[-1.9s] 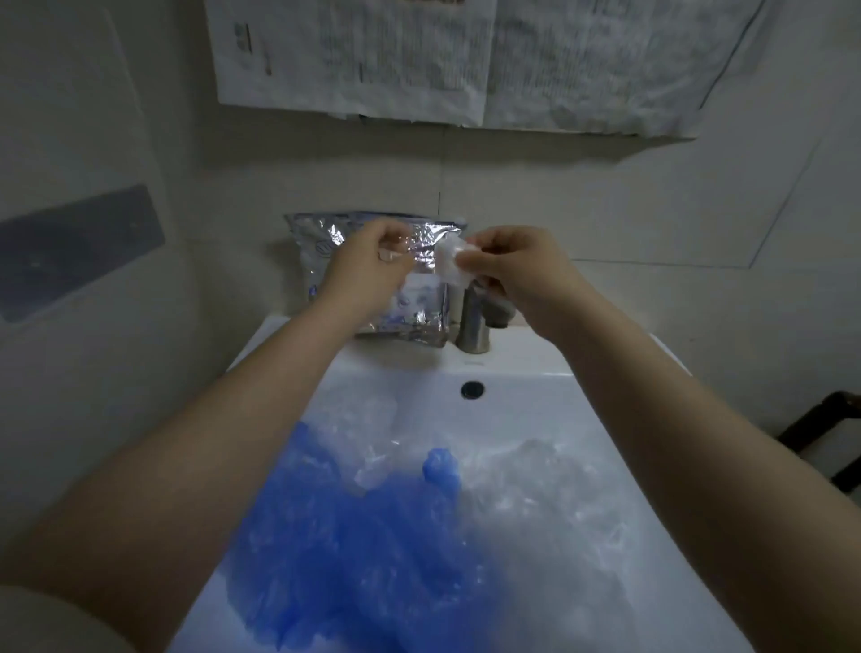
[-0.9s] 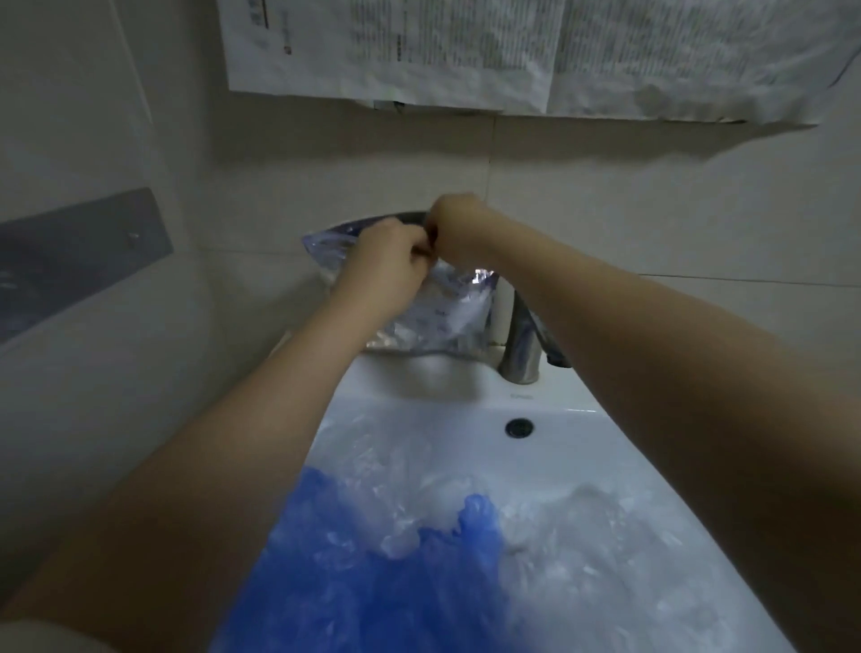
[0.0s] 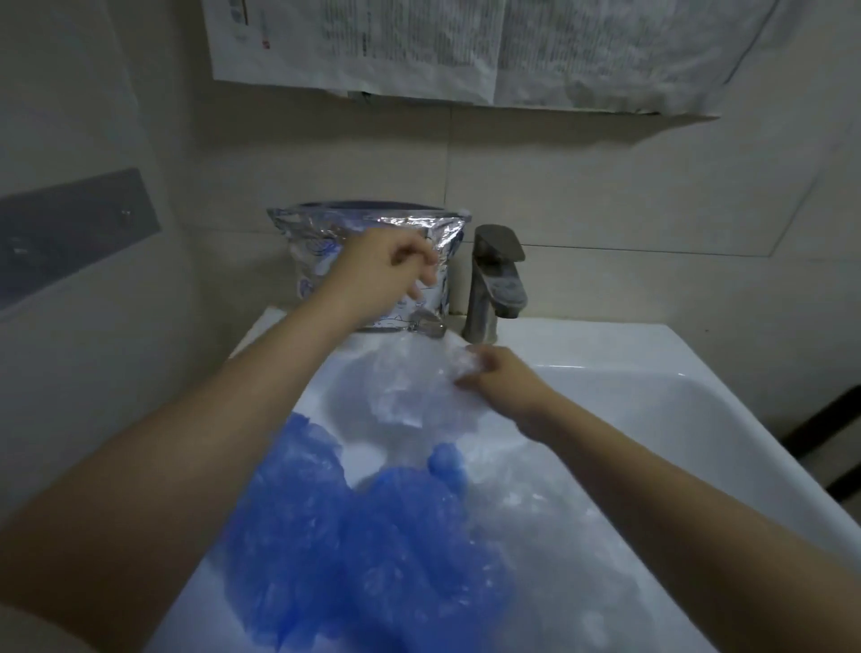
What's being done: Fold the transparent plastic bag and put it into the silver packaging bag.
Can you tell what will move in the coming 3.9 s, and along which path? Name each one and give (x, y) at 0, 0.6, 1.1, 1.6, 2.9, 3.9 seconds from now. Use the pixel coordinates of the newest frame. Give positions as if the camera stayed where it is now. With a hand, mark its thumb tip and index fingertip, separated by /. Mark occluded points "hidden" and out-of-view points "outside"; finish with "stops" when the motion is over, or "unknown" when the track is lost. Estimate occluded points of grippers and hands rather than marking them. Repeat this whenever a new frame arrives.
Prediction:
silver packaging bag: (370, 263) (370, 263) (330, 337) (380, 252) (377, 271) (377, 271)
transparent plastic bag: (417, 384) (530, 409) (424, 439) (419, 365) (454, 339) (491, 398)
left hand: (414, 257)/(434, 260) (503, 372)/(505, 381) (425, 354)/(428, 347) (402, 318)/(402, 319) (454, 288)/(468, 306) (441, 355)/(462, 375)
right hand: (456, 384)/(447, 381) (568, 397)/(552, 396) (437, 357)/(399, 316) (464, 222)/(454, 212) (455, 337)/(482, 308) (526, 445)/(552, 466)

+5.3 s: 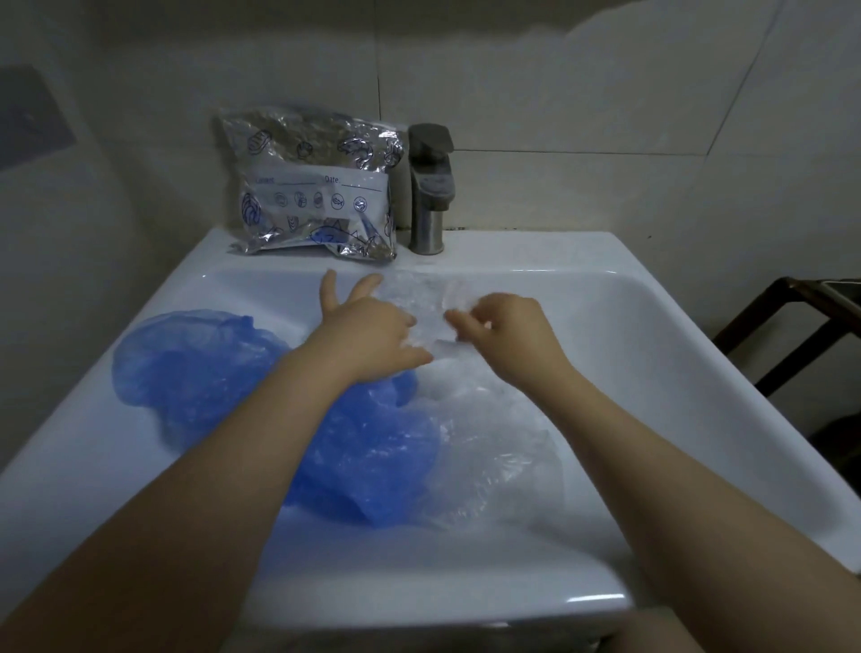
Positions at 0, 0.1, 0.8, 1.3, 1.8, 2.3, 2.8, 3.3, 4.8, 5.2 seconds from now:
transparent plastic bag: (428, 310) (439, 304) (473, 326) (441, 322) (443, 296) (439, 293) (530, 251) (456, 234) (485, 364) (472, 354)
left hand: (433, 353)/(407, 348) (442, 352)/(421, 354) (447, 330)/(417, 327) (361, 285)/(369, 283) (348, 264)/(342, 269) (362, 238)/(391, 219) (382, 280)/(394, 286) (425, 297)/(434, 302) (385, 288)/(419, 301) (429, 305)/(415, 291)
right hand: (447, 314)/(472, 340) (445, 326)/(475, 321) (512, 292)/(505, 290) (501, 303)/(515, 322) (536, 260)/(535, 263) (509, 270)/(503, 281) (576, 219)/(570, 240) (415, 366)/(422, 328) (536, 261)/(505, 304) (490, 308)/(500, 294)

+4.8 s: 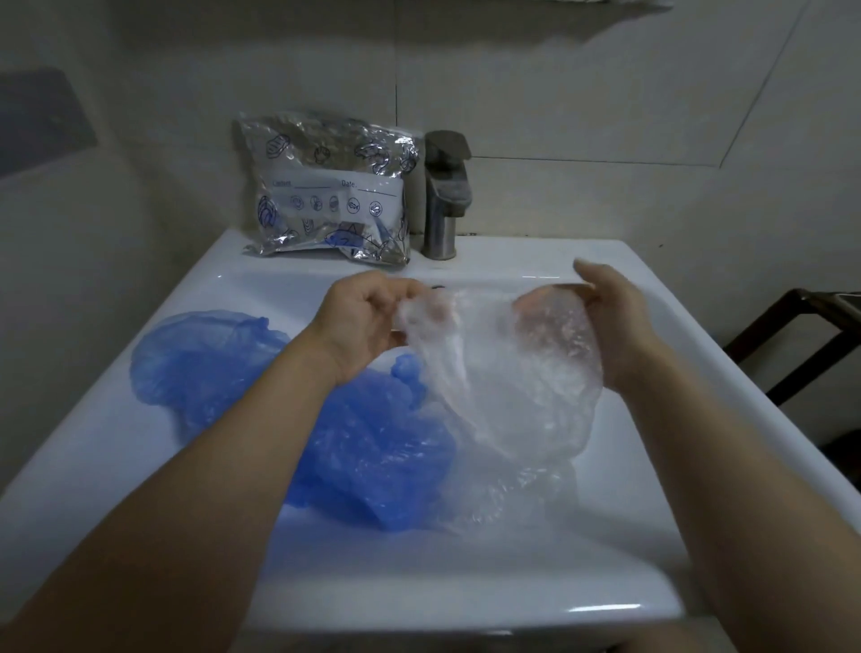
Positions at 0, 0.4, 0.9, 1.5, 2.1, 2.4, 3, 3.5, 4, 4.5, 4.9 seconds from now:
transparent plastic bag: (500, 370) (486, 360) (484, 342) (488, 354) (470, 340) (467, 336) (471, 332) (476, 323) (470, 327) (477, 323) (481, 324)
left hand: (401, 293)/(436, 307) (444, 311)/(431, 296) (432, 294)/(436, 287) (440, 284)/(452, 299) (434, 297)/(436, 293) (416, 302)/(448, 292) (434, 310)/(443, 309) (416, 304)/(445, 296) (444, 323)/(442, 304) (443, 314)/(445, 305) (424, 314)/(457, 320)
right hand: (553, 269)/(522, 311) (505, 314)/(515, 301) (527, 277)/(525, 290) (529, 290)/(506, 292) (513, 301)/(497, 316) (519, 309)/(503, 287) (496, 307)/(497, 317) (529, 299)/(519, 291) (500, 318)/(501, 311) (516, 303)/(516, 311) (540, 312)/(509, 320)

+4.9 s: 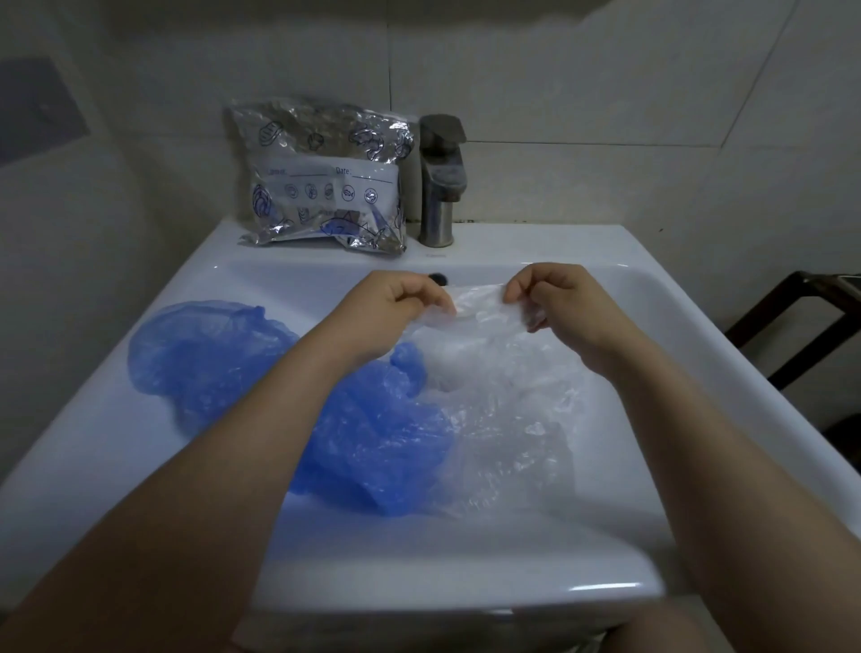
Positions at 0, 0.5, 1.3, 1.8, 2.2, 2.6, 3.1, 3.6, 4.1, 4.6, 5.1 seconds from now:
transparent plastic bag: (478, 310) (472, 298) (477, 314) (468, 296) (446, 292) (430, 268) (415, 260) (438, 258) (433, 262) (467, 269) (491, 291)
left hand: (420, 301)/(453, 306) (453, 314)/(432, 297) (433, 308)/(462, 320) (445, 311)/(440, 293) (400, 275)/(396, 271) (446, 280)/(454, 295) (426, 277)/(429, 277) (453, 282)/(459, 286) (442, 290)/(443, 290) (452, 286)/(461, 287) (478, 311)/(475, 309)
right hand: (538, 296)/(506, 305) (500, 302)/(508, 294) (520, 305)/(495, 313) (492, 297)/(504, 289) (486, 308)/(495, 327) (464, 299)/(462, 319) (450, 309)/(441, 318) (469, 289)/(474, 317) (453, 315)/(449, 295) (466, 292)/(471, 306) (485, 294)/(480, 263)

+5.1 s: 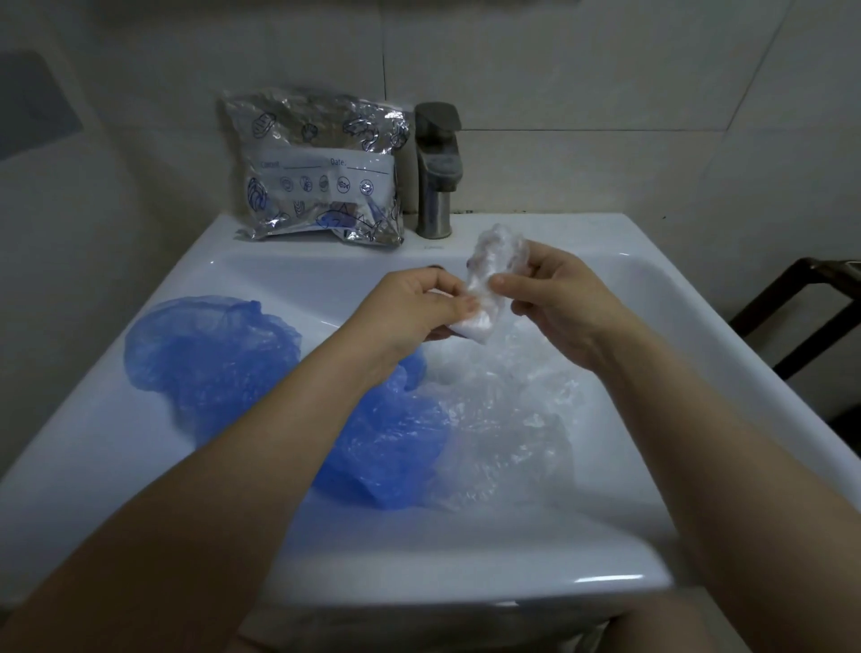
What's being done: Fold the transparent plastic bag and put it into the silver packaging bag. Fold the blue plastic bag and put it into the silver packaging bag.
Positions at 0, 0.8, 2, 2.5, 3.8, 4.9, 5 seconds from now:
transparent plastic bag: (488, 283) (487, 272) (385, 180) (372, 53) hidden hidden hidden
blue plastic bag: (382, 440) (382, 440) (382, 440) (382, 440) (382, 440) (476, 284) (494, 277)
left hand: (476, 303)/(472, 301) (457, 272)/(471, 279) (357, 182)/(371, 173) (341, 166)/(335, 66) (329, 112)/(321, 88) (459, 298)/(448, 225) (456, 309)/(443, 277)
right hand: (482, 286)/(477, 254) (476, 280)/(475, 261) (393, 182)/(399, 185) (368, 52)/(370, 34) (331, 56)/(332, 61) (485, 284)/(497, 273) (509, 277)/(522, 265)

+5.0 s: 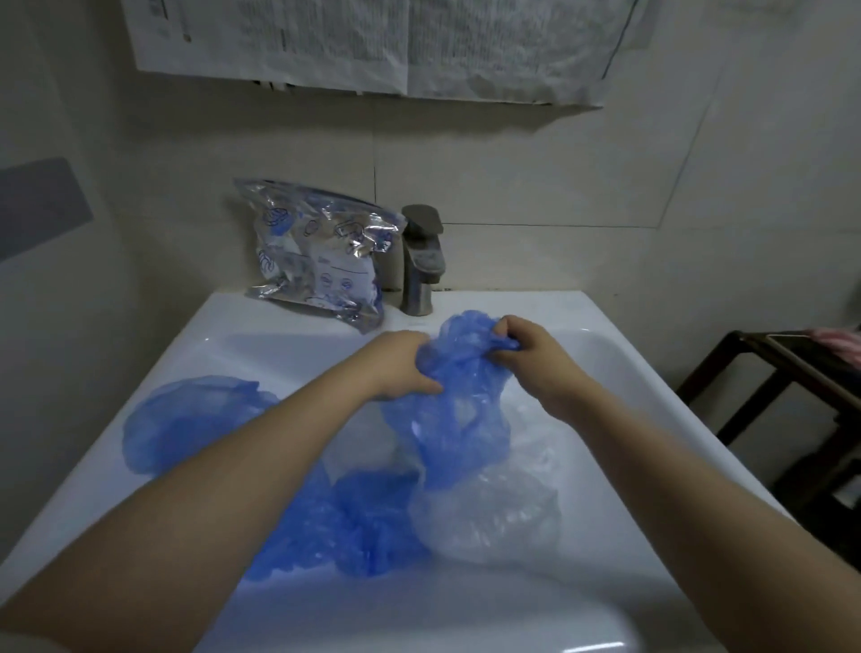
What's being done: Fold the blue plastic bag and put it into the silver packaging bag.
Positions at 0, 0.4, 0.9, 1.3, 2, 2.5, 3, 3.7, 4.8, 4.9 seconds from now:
blue plastic bag: (472, 350) (501, 326) (458, 406) (451, 391) (428, 406) (477, 393) (480, 381) (450, 357) (449, 351) (443, 360)
blue plastic bag: (441, 428) (391, 357) (385, 438) stops
left hand: (441, 385)/(428, 354) (343, 350)/(329, 342) (463, 395)/(465, 367) (453, 413)/(417, 382) (415, 388)/(400, 339) (378, 347)/(383, 363) (459, 405)/(451, 398) (374, 330)/(388, 338) (370, 324)/(387, 329) (381, 324)/(401, 329)
right hand: (488, 356)/(499, 348) (548, 307)/(521, 298) (482, 383)/(462, 377) (455, 404)/(480, 416) (450, 427)/(446, 426) (533, 372)/(504, 348) (522, 363)/(505, 350) (512, 365)/(491, 340) (524, 340)/(508, 351) (497, 366)/(501, 388)

